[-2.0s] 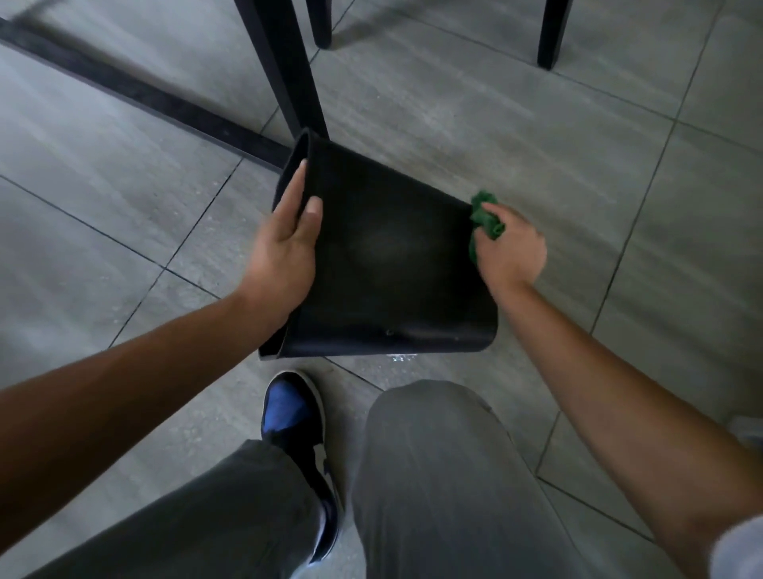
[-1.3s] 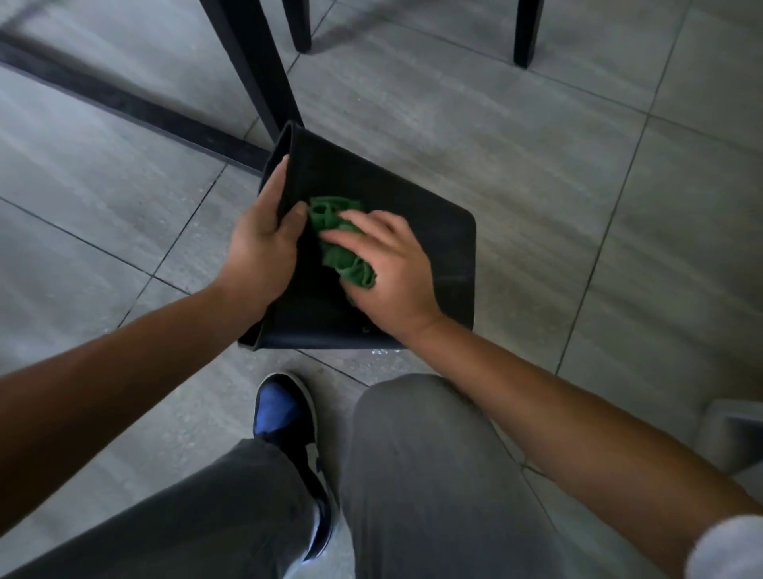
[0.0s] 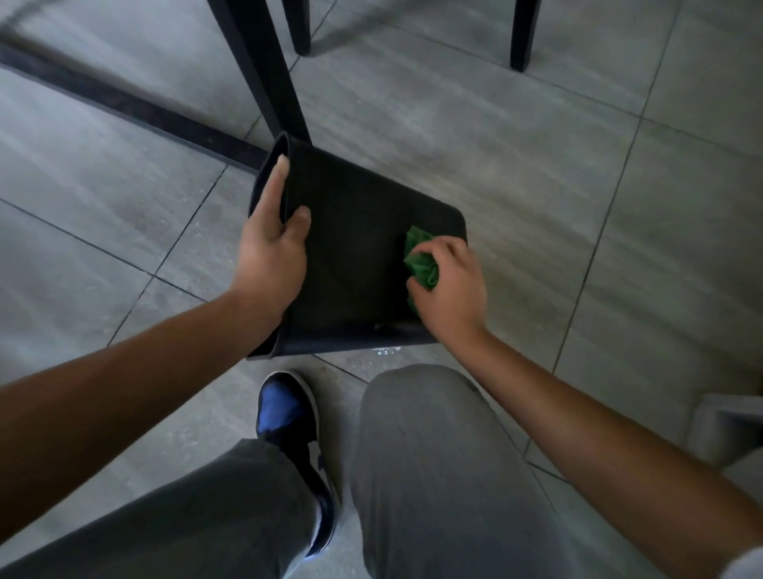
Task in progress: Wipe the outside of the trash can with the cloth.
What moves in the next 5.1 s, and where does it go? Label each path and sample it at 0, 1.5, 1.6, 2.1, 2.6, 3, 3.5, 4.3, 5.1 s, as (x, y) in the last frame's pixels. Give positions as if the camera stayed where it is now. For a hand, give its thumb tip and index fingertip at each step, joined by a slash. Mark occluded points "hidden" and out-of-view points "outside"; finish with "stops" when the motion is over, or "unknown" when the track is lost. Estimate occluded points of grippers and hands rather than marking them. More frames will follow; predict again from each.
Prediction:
black plastic trash can: (358, 253) (362, 243) (359, 242) (358, 265) (370, 241) (372, 240) (368, 235) (377, 232) (392, 232)
green cleaning cloth: (421, 259) (395, 227) (444, 239) (480, 239) (480, 221) (481, 225) (352, 177) (370, 185) (353, 199)
left hand: (296, 209)/(276, 157) (320, 195)/(319, 156) (305, 195)/(302, 157) (305, 165)/(306, 125) (311, 222)/(286, 140) (298, 202)/(260, 140) (262, 158)/(285, 156) (303, 151)/(323, 162) (315, 165)/(332, 146)
right hand: (411, 280)/(415, 256) (390, 245)/(385, 209) (437, 258)/(438, 230) (475, 246)/(475, 217) (475, 227)/(472, 199) (481, 223)/(498, 179) (362, 197)/(354, 169) (376, 218)/(368, 189) (360, 238)/(356, 215)

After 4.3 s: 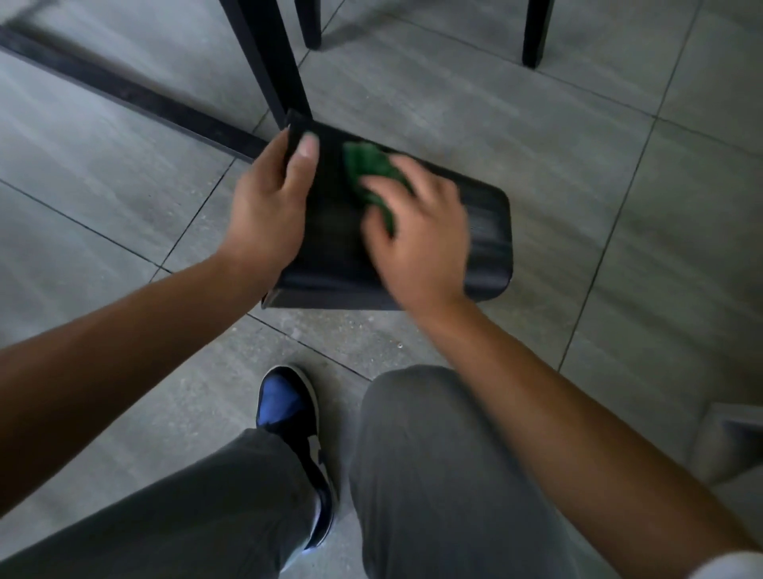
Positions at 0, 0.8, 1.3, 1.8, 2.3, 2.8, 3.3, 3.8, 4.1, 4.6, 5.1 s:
black plastic trash can: (379, 224) (394, 224) (390, 221) (385, 225) (374, 229) (369, 227) (366, 228) (384, 230) (365, 237) (361, 247) (349, 236)
green cleaning cloth: (373, 177) (355, 190) (429, 201) (515, 255) (458, 217) (491, 197) (474, 194) (358, 164) (487, 213) (458, 218) (430, 219)
left hand: (306, 140)/(327, 152) (318, 154)/(336, 136) (343, 153)/(339, 124) (307, 151)/(321, 123) (293, 160)/(305, 134) (278, 169)/(291, 146) (287, 175)/(299, 152) (305, 161)/(322, 132) (300, 171)/(316, 140) (297, 185)/(318, 157) (287, 177)/(303, 153)
right hand: (379, 210)/(372, 181) (361, 229)/(359, 207) (430, 238)/(429, 218) (521, 250)/(517, 239) (528, 182)/(515, 166) (496, 195)/(495, 181) (475, 192)/(474, 181) (358, 182)/(355, 173) (493, 203)/(495, 198) (453, 208)/(458, 199) (424, 206)/(429, 200)

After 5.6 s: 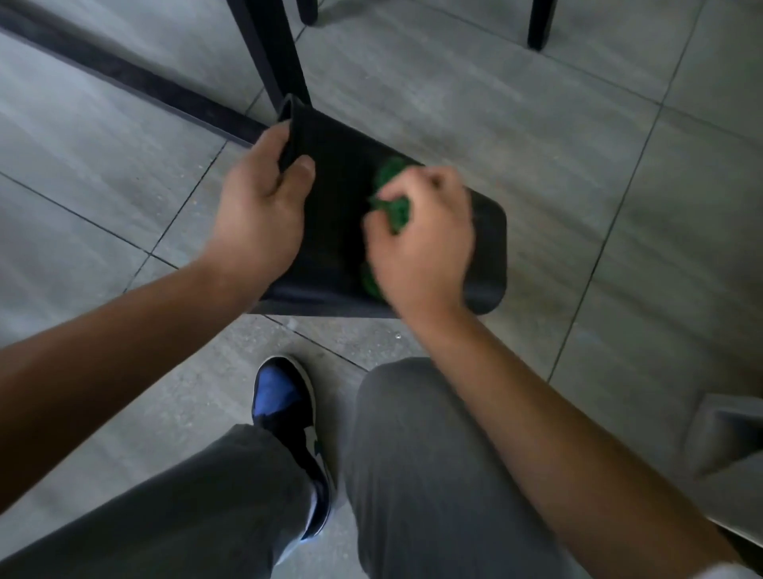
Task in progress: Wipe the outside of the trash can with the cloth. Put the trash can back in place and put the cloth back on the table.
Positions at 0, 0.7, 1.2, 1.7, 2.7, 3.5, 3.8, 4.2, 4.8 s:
black plastic trash can: (364, 224) (382, 228) (393, 226) (385, 228) (361, 190) (345, 198) (334, 195) (323, 204) (309, 213)
green cleaning cloth: (389, 212) (488, 215) (480, 220) (514, 315) (487, 181) (505, 203) (496, 192) (466, 185) (429, 87)
left hand: (298, 163)/(315, 135) (310, 164)/(326, 134) (347, 162)/(367, 140) (308, 146)/(324, 122) (434, 158)/(423, 80) (224, 252)/(211, 200) (196, 236)/(204, 179) (192, 245)/(190, 186) (211, 169)/(192, 125)
right hand: (379, 213)/(382, 205) (496, 172)/(497, 172) (487, 166)/(488, 172) (509, 267)/(510, 271) (427, 37)/(446, 95) (456, 137)/(472, 139) (447, 131)/(455, 124) (417, 131)/(420, 119) outside

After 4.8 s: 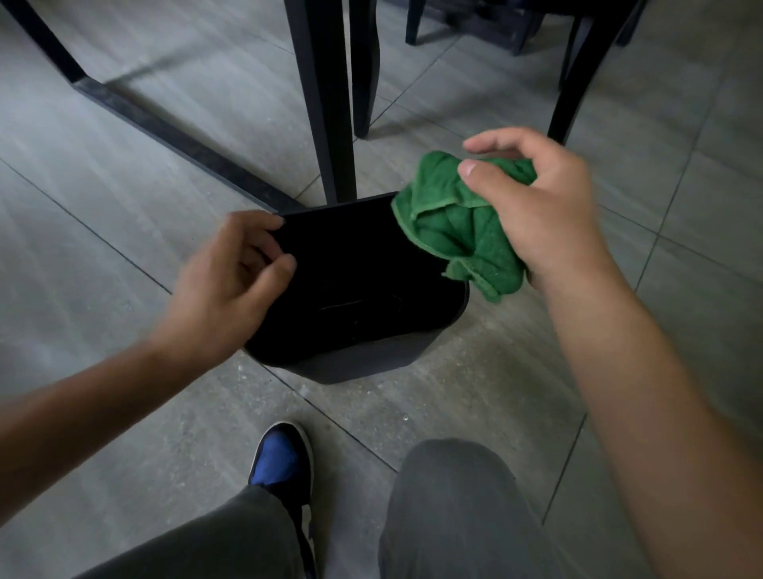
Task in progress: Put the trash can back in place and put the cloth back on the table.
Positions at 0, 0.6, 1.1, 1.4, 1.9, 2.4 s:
green cleaning cloth: (465, 221) (394, 248) (368, 213) hidden hidden hidden
left hand: (286, 260)/(276, 224) (380, 214)/(394, 213) (330, 120)/(333, 181) unknown
right hand: (464, 165)/(467, 150) (407, 202)/(421, 169) (403, 203)/(398, 165) unknown

